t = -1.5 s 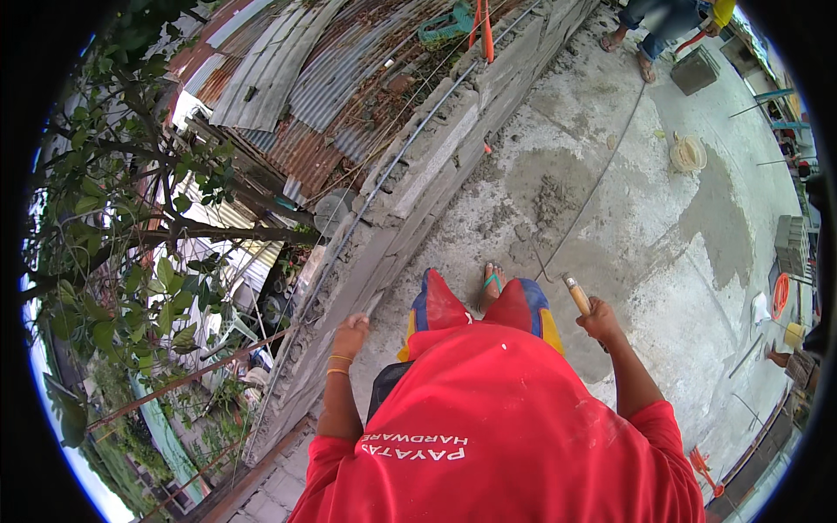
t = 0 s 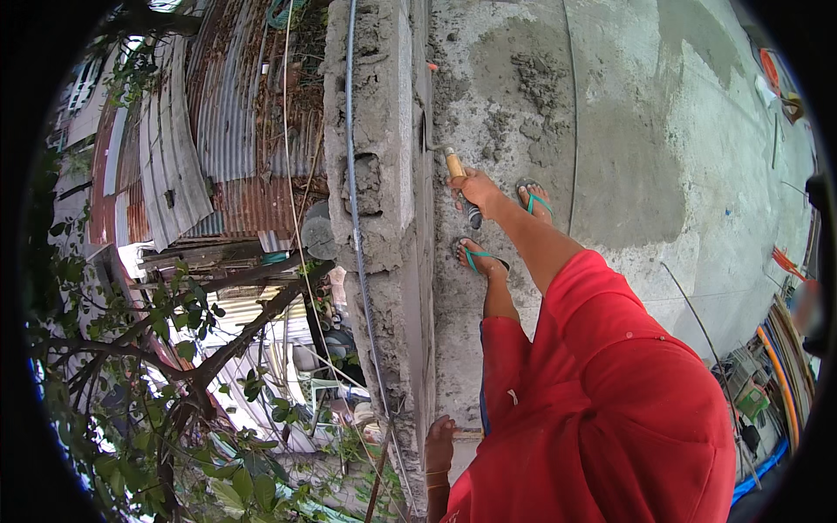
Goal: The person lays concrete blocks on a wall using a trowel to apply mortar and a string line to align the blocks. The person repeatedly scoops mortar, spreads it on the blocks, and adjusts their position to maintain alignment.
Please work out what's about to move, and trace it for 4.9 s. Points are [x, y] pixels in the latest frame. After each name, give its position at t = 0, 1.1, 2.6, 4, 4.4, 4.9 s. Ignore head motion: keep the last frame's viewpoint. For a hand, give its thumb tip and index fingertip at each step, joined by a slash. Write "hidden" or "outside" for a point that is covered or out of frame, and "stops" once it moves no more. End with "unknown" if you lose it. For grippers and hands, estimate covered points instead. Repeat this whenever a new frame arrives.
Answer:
wooden-handled masonry trowel: [450, 156] [567, 126] hidden hidden outside [365, 5]
left hand: [448, 423]/[448, 418] [456, 403]/[452, 392] unknown
right hand: [445, 187]/[449, 189] [574, 153]/[576, 156] unknown

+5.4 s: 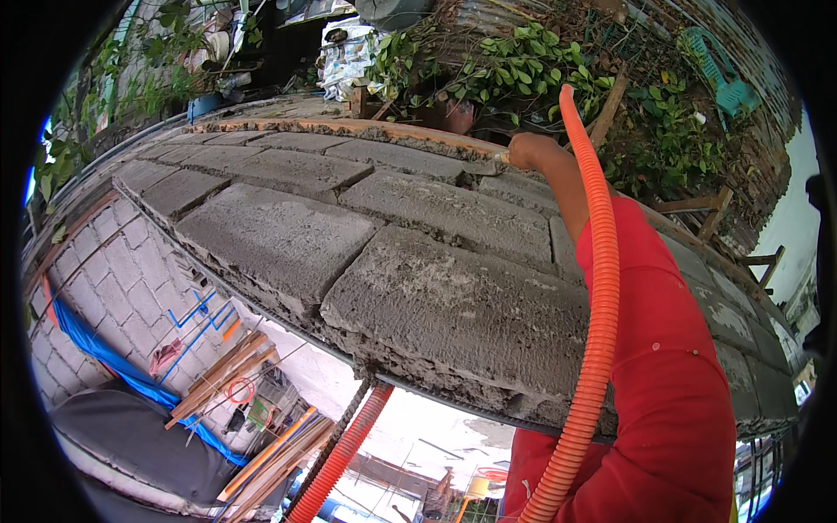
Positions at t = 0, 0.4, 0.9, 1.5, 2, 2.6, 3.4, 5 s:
wooden-handled masonry trowel: [497, 160] [517, 164] [520, 163] [538, 159] [597, 201] [621, 208] [652, 217] [739, 263]
left hand: outside outside outside outside outside [185, 507]/[208, 502] [187, 514]/[210, 510] [179, 505]/[206, 505]
right hand: [517, 156]/[528, 162] [532, 162]/[544, 164] [542, 165]/[553, 164] [550, 166]/[561, 165] [618, 197]/[619, 197] [640, 213]/[643, 216] [669, 226]/[676, 228] [752, 300]/[761, 287]

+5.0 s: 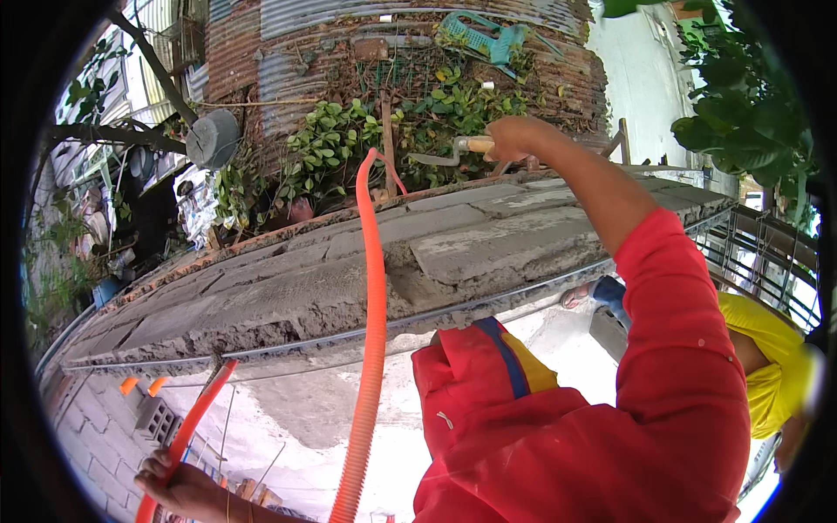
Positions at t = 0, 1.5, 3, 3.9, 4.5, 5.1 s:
wooden-handled masonry trowel: [458, 148] hidden [546, 164] [526, 163] [514, 166] [566, 159]
left hand: [134, 475]/[152, 477] [655, 346]/[649, 325] [636, 214]/[615, 209] stops
right hand: [494, 157]/[505, 143] [814, 304]/[808, 285] [560, 161]/[557, 159] [541, 158]/[538, 159] [524, 159]/[529, 159] [574, 158]/[576, 152]

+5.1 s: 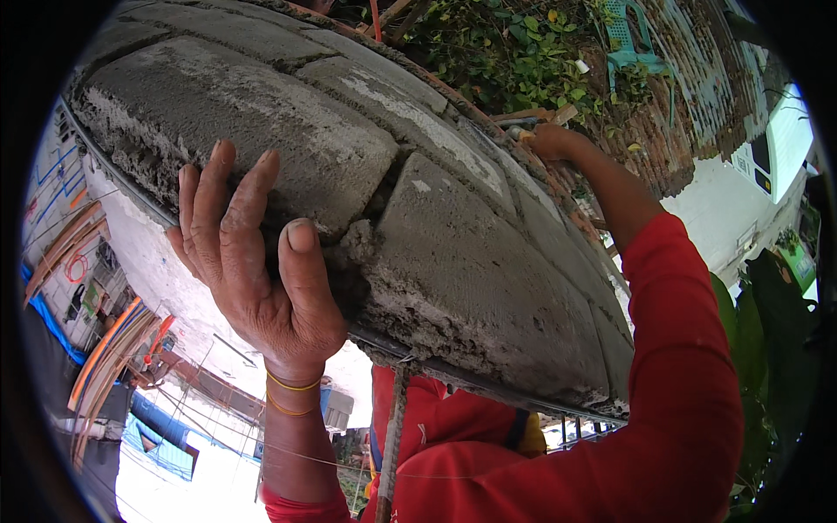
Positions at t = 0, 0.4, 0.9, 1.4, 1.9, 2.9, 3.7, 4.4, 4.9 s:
wooden-handled masonry trowel: [518, 133] [552, 177] [553, 178] [613, 262] [637, 289] [595, 266] [559, 234] [585, 464] [617, 400]
left hand: [296, 222]/[273, 156] [265, 220]/[243, 145] [229, 227]/[219, 153] [213, 261]/[202, 185] [194, 258]/[184, 211] [299, 234]/[270, 164] [318, 222]/[287, 166] [272, 359]/[250, 330] [301, 398]/[285, 378]
right hand: [528, 142]/[541, 143] [563, 187]/[571, 188] [561, 188]/[571, 191] [622, 270]/[628, 279] [647, 309]/[653, 302] [615, 298]/[613, 284] [596, 272]/[594, 256] [563, 482]/[593, 465] [590, 436]/[615, 409]

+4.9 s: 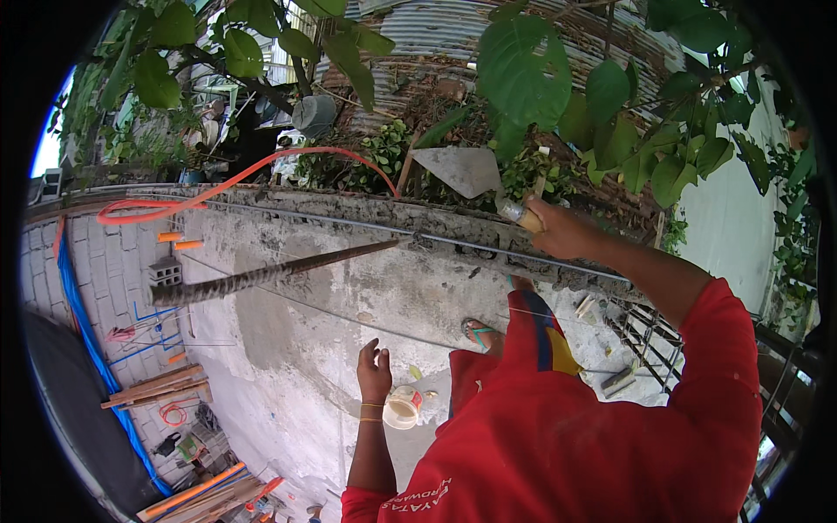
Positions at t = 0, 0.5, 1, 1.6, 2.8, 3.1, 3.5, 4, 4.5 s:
wooden-handled masonry trowel: [494, 194] [506, 211] [498, 215] [626, 237] [612, 231] [617, 220] [566, 369] [610, 308] [593, 318]
left hand: [384, 348]/[374, 338] [443, 363]/[433, 355] [456, 426]/[453, 424] [437, 410]/[438, 408] [400, 377]/[402, 373] [393, 402]/[394, 398] [405, 429]/[406, 426] [409, 456]/[410, 452] [449, 462]/[450, 457]
right hand: [537, 240]/[530, 214] [516, 217]/[521, 213] [516, 220]/[523, 216] [631, 245]/[639, 237] [633, 244]/[642, 234] [643, 248]/[657, 248] [579, 409]/[587, 393] [612, 330]/[619, 317] [596, 338]/[603, 324]

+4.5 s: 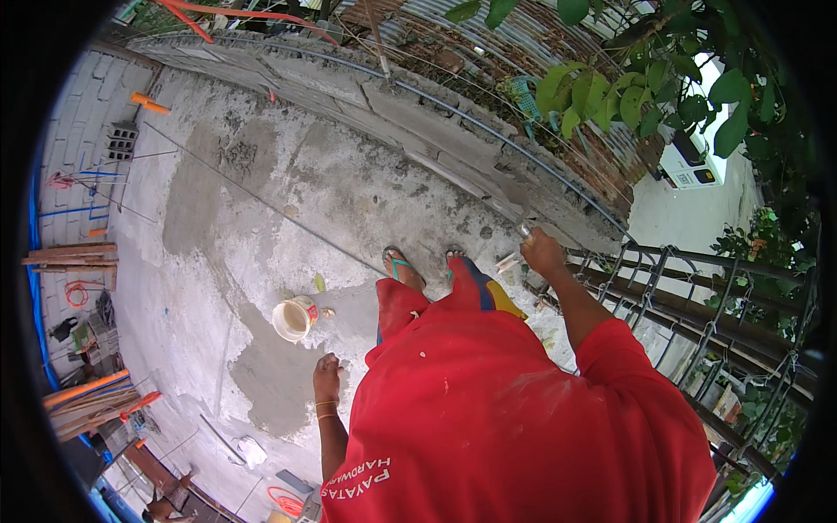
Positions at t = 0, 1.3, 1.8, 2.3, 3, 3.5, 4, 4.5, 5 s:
wooden-handled masonry trowel: [523, 226] [482, 216] [486, 229] [435, 159] [443, 126] [388, 128] [329, 144] [299, 135] [247, 127]
left hand: [333, 357]/[335, 355] [300, 311]/[300, 310] [286, 295]/[292, 294] [302, 328]/[307, 330] [290, 271]/[295, 276] [304, 305]/[307, 307] [330, 354]/[327, 354] [324, 348]/[323, 347] [267, 297]/[284, 299]
right hand: [523, 247]/[532, 237] [478, 247]/[488, 249] [482, 262]/[495, 265] [437, 184]/[454, 182] [461, 145]/[472, 156] [405, 143]/[418, 146] [338, 154]/[350, 153] [300, 142]/[312, 143] [247, 129]/[255, 125]

